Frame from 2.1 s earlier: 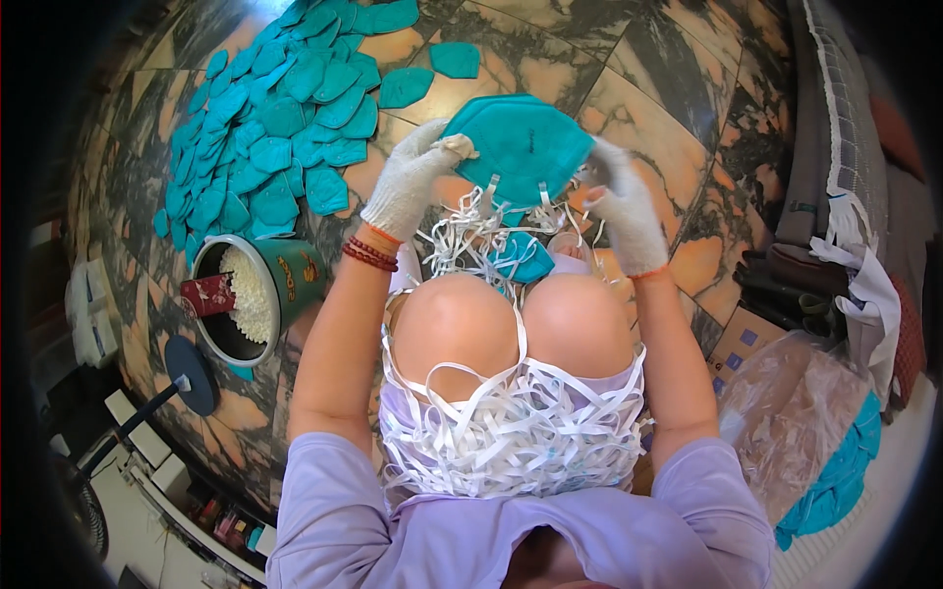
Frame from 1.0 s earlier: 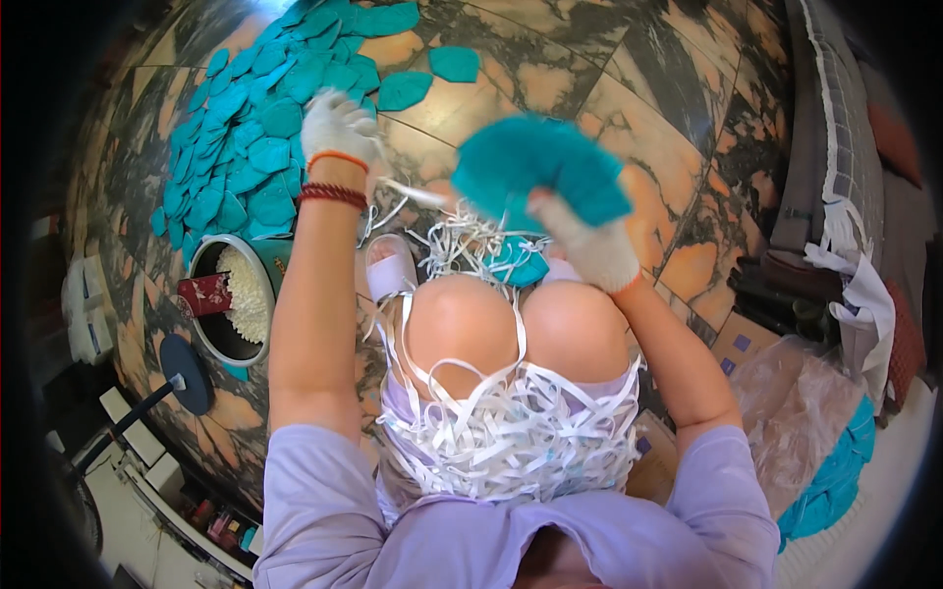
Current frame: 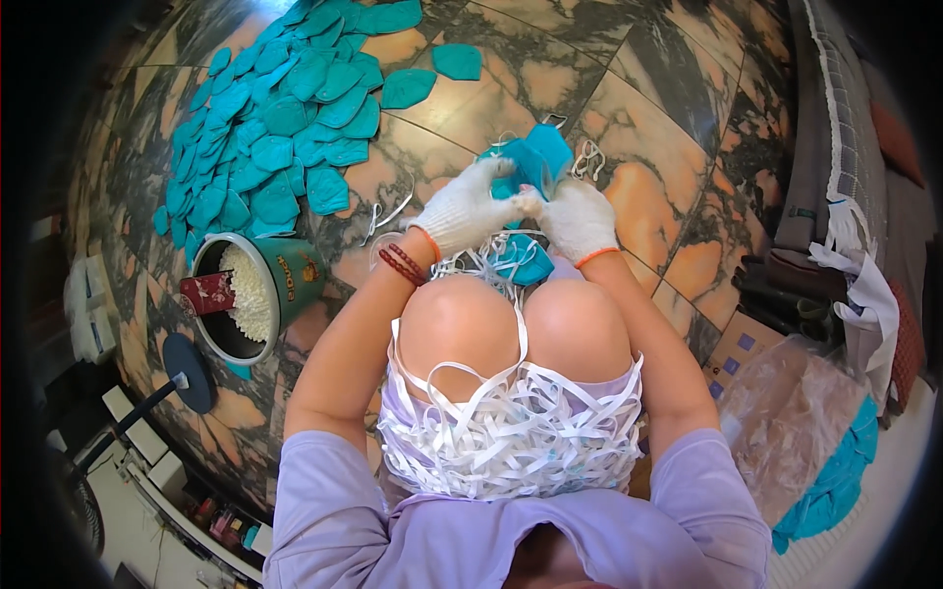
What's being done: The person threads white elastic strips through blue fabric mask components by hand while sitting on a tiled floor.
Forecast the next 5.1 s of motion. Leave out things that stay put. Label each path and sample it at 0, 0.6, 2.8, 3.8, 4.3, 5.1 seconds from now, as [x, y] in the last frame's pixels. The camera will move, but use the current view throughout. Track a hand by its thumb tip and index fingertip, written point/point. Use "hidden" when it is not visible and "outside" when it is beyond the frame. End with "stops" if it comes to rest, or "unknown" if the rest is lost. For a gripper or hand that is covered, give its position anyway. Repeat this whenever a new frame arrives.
stack of teal masks: [525, 166] [508, 139] hidden hidden hidden hidden
stack of teal masks: hidden hidden [499, 195] [517, 182] [522, 134] [529, 155]
left hand: [526, 205]/[508, 190] [484, 171]/[483, 168] [466, 201]/[460, 194] [483, 174]/[485, 168] [483, 137]/[489, 146] [477, 188]/[469, 191]
right hand: [523, 195]/[544, 192] [552, 134]/[551, 123] [512, 194]/[527, 177] [551, 191]/[552, 175] [516, 146]/[513, 142] [515, 175]/[523, 185]

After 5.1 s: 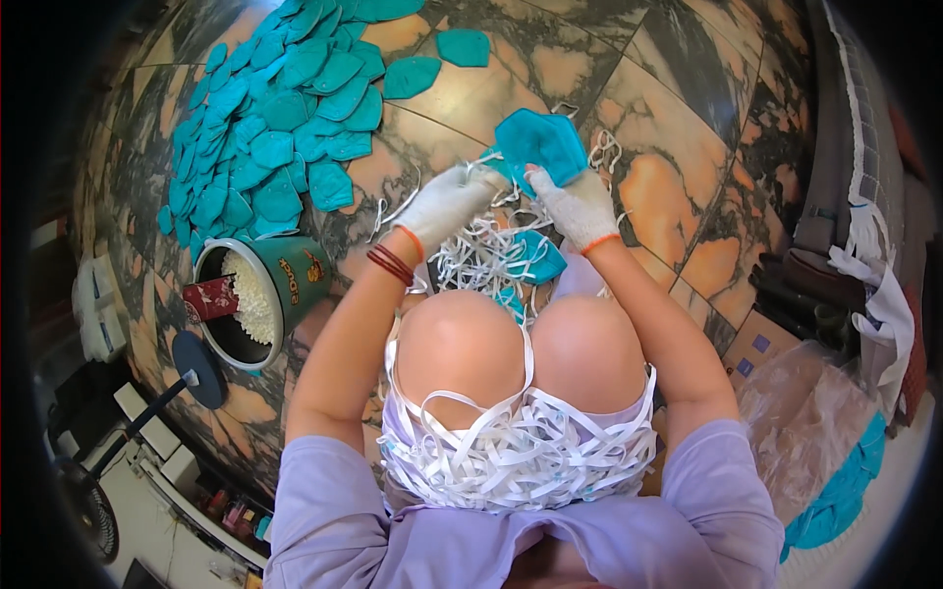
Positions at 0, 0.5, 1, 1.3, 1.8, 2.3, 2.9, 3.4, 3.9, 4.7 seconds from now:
stack of teal masks: [539, 149] [494, 135] [496, 159] [478, 177] [540, 144] [466, 185] [547, 147] [507, 181] [570, 210] hidden
bunch of white elastic strips: [495, 175] [474, 178] [452, 181] [445, 175] [486, 149] [432, 181] [506, 200] [491, 227] [480, 248] hidden
left hand: [484, 185]/[476, 187] [468, 142]/[481, 148] [447, 140]/[436, 151] [436, 138]/[429, 149] [490, 146]/[498, 150] [428, 156]/[441, 152] [509, 205]/[516, 214] [472, 181]/[474, 187] [476, 279]/[470, 258] [359, 151]/[369, 137]
right hand: [524, 172]/[533, 181] [526, 171]/[532, 160] [477, 182]/[478, 174] [455, 218]/[480, 216] [522, 168]/[517, 163] [470, 239]/[480, 220] [548, 159]/[546, 179] [503, 202]/[502, 192] [558, 233]/[563, 238] [529, 175]/[521, 167]

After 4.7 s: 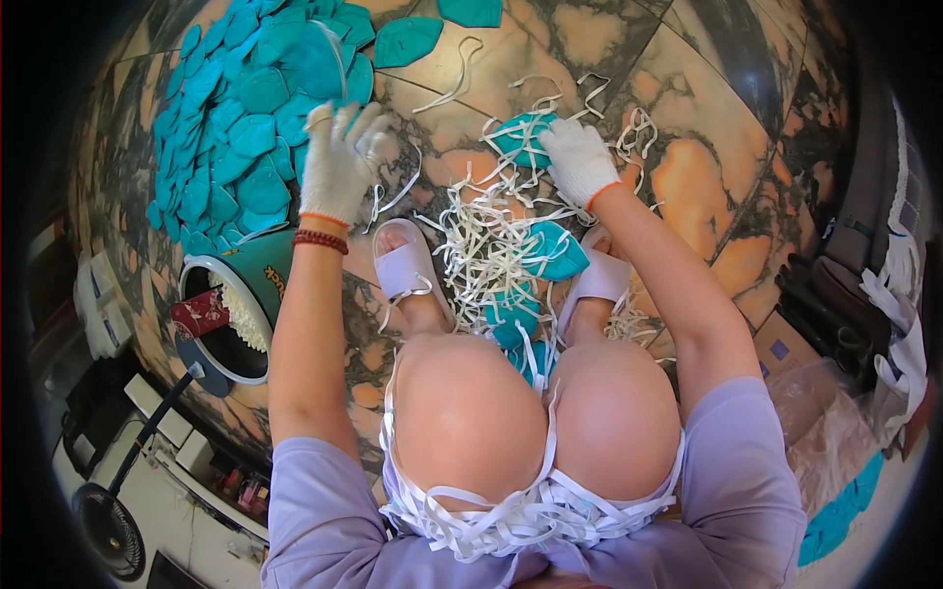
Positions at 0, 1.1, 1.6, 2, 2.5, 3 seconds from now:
single teal mask: [526, 140] [528, 186] [515, 259] [561, 306] [540, 286] [592, 259]
single teal mask: [556, 250] [556, 250] [599, 249] [585, 243] [547, 215] [596, 183]
left hand: [355, 126]/[366, 110] [487, 206]/[481, 181] [475, 247]/[480, 219] [524, 240]/[539, 186] [500, 188]/[507, 178] [504, 179]/[495, 136]
right hand: [556, 155]/[548, 145] [596, 228]/[606, 215] [612, 235]/[613, 221] [585, 212]/[583, 198] [568, 237]/[570, 219] [633, 176]/[629, 168]

